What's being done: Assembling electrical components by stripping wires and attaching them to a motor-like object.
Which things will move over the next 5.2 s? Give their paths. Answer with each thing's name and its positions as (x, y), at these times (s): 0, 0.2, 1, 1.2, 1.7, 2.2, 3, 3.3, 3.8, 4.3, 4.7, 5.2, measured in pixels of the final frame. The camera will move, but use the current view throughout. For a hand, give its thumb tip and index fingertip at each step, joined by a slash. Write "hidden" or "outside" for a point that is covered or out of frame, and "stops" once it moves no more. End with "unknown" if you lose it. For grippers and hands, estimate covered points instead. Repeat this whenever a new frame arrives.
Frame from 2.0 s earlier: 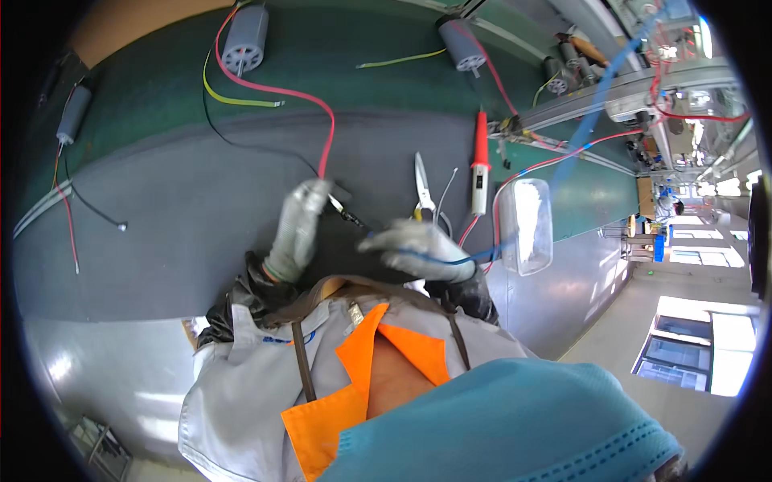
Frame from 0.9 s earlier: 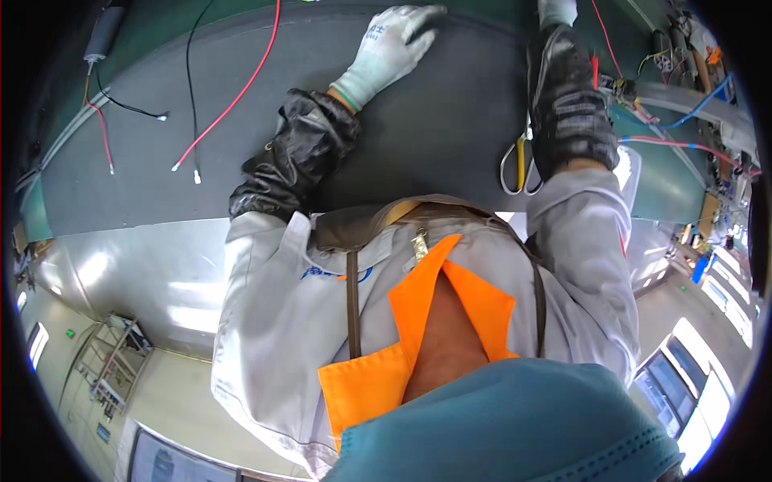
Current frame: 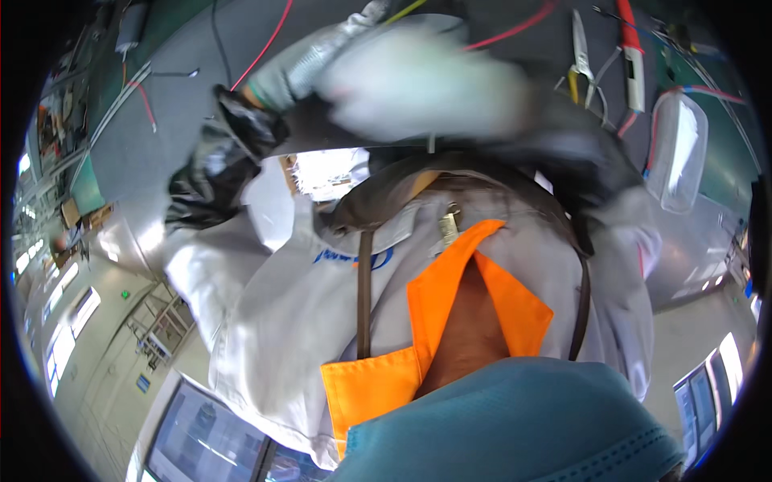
gray cylindrical motor with wires: (428, 22) (438, 66) (471, 102) (451, 109) (414, 116) (424, 106) (449, 116) (461, 110) (476, 111) (484, 109) (528, 133) (509, 127)
scissors with yellow handle: (580, 66) (580, 66) (580, 66) (580, 66) (580, 66) (580, 66) (580, 66) (580, 66) (580, 66) (580, 66) (580, 66) (587, 156)
white zip tie: (604, 69) (604, 69) (604, 69) (601, 90) (439, 82) (454, 68) (494, 53) (508, 62) (516, 55) (506, 69) (525, 73) (537, 81)
left hand: (384, 21)/(408, 31) (406, 20)/(395, 43) (451, 35)/(418, 61) (446, 41)/(418, 71) (407, 72)/(413, 64) (420, 45)/(430, 45) (482, 59)/(487, 56) (481, 71)/(482, 44) (489, 77)/(490, 64) (462, 87)/(475, 71) (496, 90)/(498, 64) (498, 28)/(524, 27)
right hand: (377, 113)/(358, 96) (328, 202)/(317, 194) (634, 85)/(626, 65) (618, 100)/(616, 86) (487, 102)/(459, 92) (479, 69)/(474, 36) (490, 53)/(479, 33) (525, 62)/(523, 59) (549, 37)/(546, 36) (524, 36)/(514, 45) (589, 86)/(600, 67) (577, 181)/(596, 153)

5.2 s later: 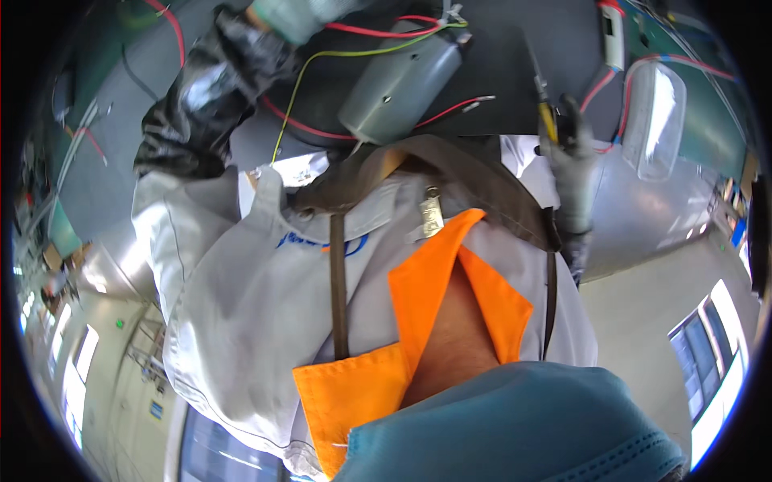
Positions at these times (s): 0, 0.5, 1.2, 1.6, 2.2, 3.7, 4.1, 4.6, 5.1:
gray cylindrical motor with wires: (402, 87) (366, 87) (376, 57) hidden hidden hidden hidden hidden hidden
scissors with yellow handle: (542, 94) (466, 42) (527, 32) stops
red and white test probe: (612, 14) (612, 14) (612, 14) (612, 14) (612, 14) (612, 14) outside outside (581, 1)
blue test lead with alligator clip: outside outside outside outside (389, 42) outside outside outside outside
white zip tie: (448, 10) (392, 6) hidden hidden hidden hidden hidden hidden hidden
left hand: outside outside (373, 74)/(344, 6) outside (297, 147)/(313, 138) outside outside outside outside
right hand: (535, 127)/(553, 88) (472, 80)/(474, 22) (395, 15)/(395, 29) outside (411, 73)/(406, 63) (434, 10)/outside outside outside (578, 23)/outside

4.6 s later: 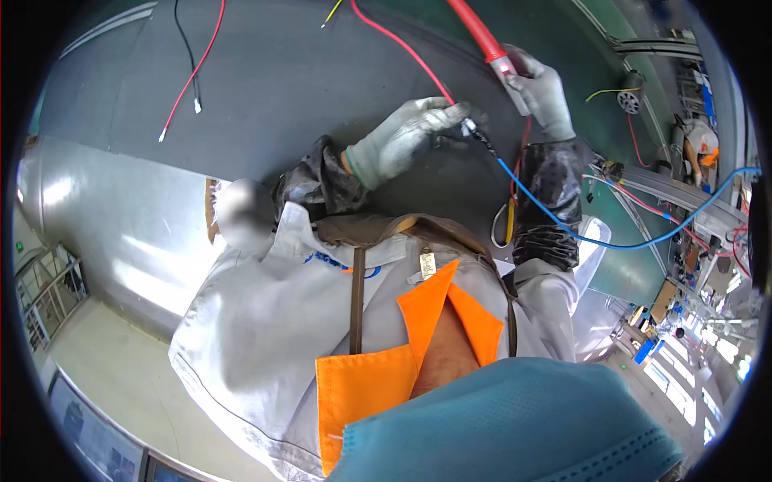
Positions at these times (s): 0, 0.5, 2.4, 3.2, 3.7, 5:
gray cylindrical motor with wires: (631, 93) (631, 93) (621, 123) (462, 165) (472, 173) (482, 190)
red and white test probe: (496, 58) (555, 182) hidden (575, 193) stops
blue test lead with alligator clip: (480, 136) (465, 143) hidden hidden (550, 163) (550, 163)
left hand: (460, 106)/(473, 118) (441, 108)/(456, 117) (486, 112)/(499, 98) (434, 116)/(470, 87) (446, 104)/(462, 92) (453, 127)/(446, 118)
right hand: (502, 74)/(500, 48) (549, 196)/(567, 179) (621, 114)/(629, 115) (510, 201)/(524, 178) (506, 164)/(504, 143) (598, 232)/(600, 231)

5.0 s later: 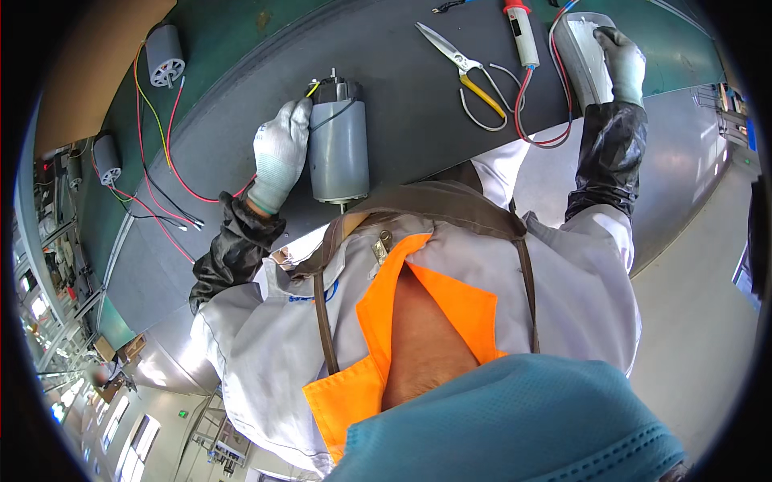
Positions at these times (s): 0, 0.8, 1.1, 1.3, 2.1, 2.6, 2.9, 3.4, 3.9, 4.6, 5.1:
gray cylindrical motor with wires: (338, 145) (358, 156) (356, 166) (353, 169) (372, 158) (379, 157) (381, 157) (377, 158) (384, 164) (388, 159) (382, 167)
white zip tie: hidden (361, 129) (335, 131) (327, 132) (358, 83) (381, 76) (380, 78) (378, 79) (376, 89) (390, 72) (379, 94)
left hand: (307, 105)/(307, 99) (317, 111)/(311, 148) (302, 128)/(321, 149) (295, 131)/(314, 151) (346, 98)/(352, 96) (358, 93)/(361, 84) (362, 88)/(363, 81) (362, 92)/(366, 88) (366, 102)/(358, 79) (383, 106)/(375, 102) (368, 130)/(378, 109)
right hand: (598, 33)/(602, 30) (384, 97)/(368, 83) (376, 138)/(353, 137) (365, 147)/(345, 140) (365, 79)/(356, 51) (384, 67)/(379, 38) (382, 69)/(374, 49) (383, 69)/(377, 43) (390, 76)/(384, 68) (399, 24)/(386, 30) (357, 36)/(353, 49)

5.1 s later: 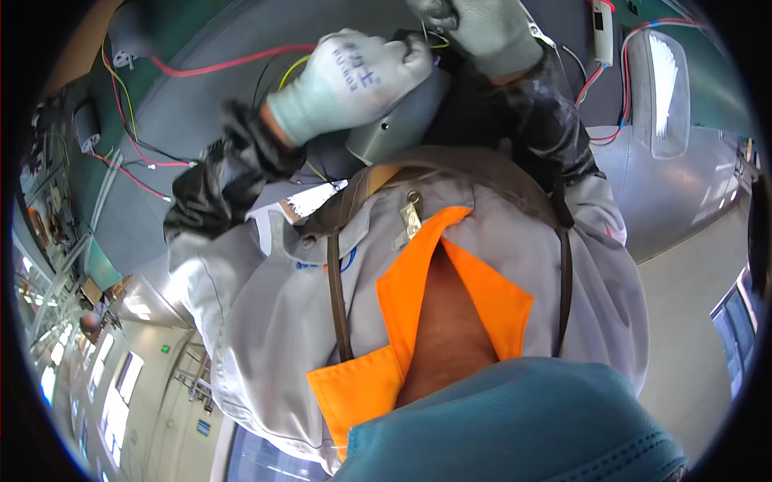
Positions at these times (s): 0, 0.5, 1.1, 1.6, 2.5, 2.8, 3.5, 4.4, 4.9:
gray cylindrical motor with wires: (404, 118) (408, 103) (421, 92) outside stops
scissors with yellow handle: (543, 39) (529, 68) (488, 78) (540, 33) (566, 45) stops
blue test lead with alligator clip: outside outside outside outside outside (448, 26) (453, 14) (423, 16) (420, 20)
white zip tie: (426, 31) (435, 29) (443, 27) hidden hidden hidden hidden hidden hidden
left hand: (398, 73)/(417, 50) (471, 37)/(470, 22) outside (295, 172)/(285, 140) (269, 70)/(279, 58) (341, 180)/(352, 175) (388, 2)/(404, 7) (371, 18)/(388, 20) (358, 18)/(383, 8)
right hand: outside (543, 126)/(541, 83) (486, 108)/(494, 45) (530, 61)/(534, 29) (601, 25)/(599, 5) (462, 69)/(458, 58) (474, 63)/(462, 10) (424, 36)/outside (597, 20)/(610, 8)

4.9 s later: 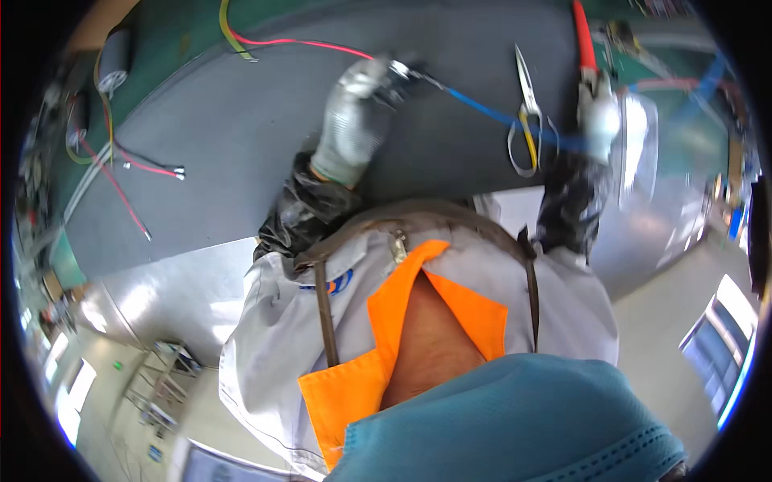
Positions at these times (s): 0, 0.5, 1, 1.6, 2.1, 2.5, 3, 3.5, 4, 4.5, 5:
gray cylindrical motor with wires: outside outside outside outside outside outside (417, 118) (398, 134) (391, 138) (422, 147) (428, 152)
red and white test probe: (587, 66) outside (568, 71) (593, 79) stops
blue test lead with alligator clip: (422, 77) (449, 92) (425, 94) (530, 29) hidden hidden hidden hidden hidden hidden hidden
left hand: (372, 67)/(396, 61) (395, 79)/(418, 77) (374, 74)/(410, 72) (202, 123)/(156, 139) (444, 53)/(453, 15) (459, 41)/(464, 6) (398, 78)/(397, 29) (313, 135)/(322, 104) (318, 86)/(311, 128) (374, 98)/(347, 118) (384, 99)/(365, 111)
right hand: (580, 85)/(593, 73) outside (575, 97)/(581, 75) (523, 108)/(521, 89) outside outside (460, 145)/(455, 81) (338, 247)/(323, 231) (625, 111)/(620, 105) (648, 117)/(651, 113) (631, 92)/(634, 81)

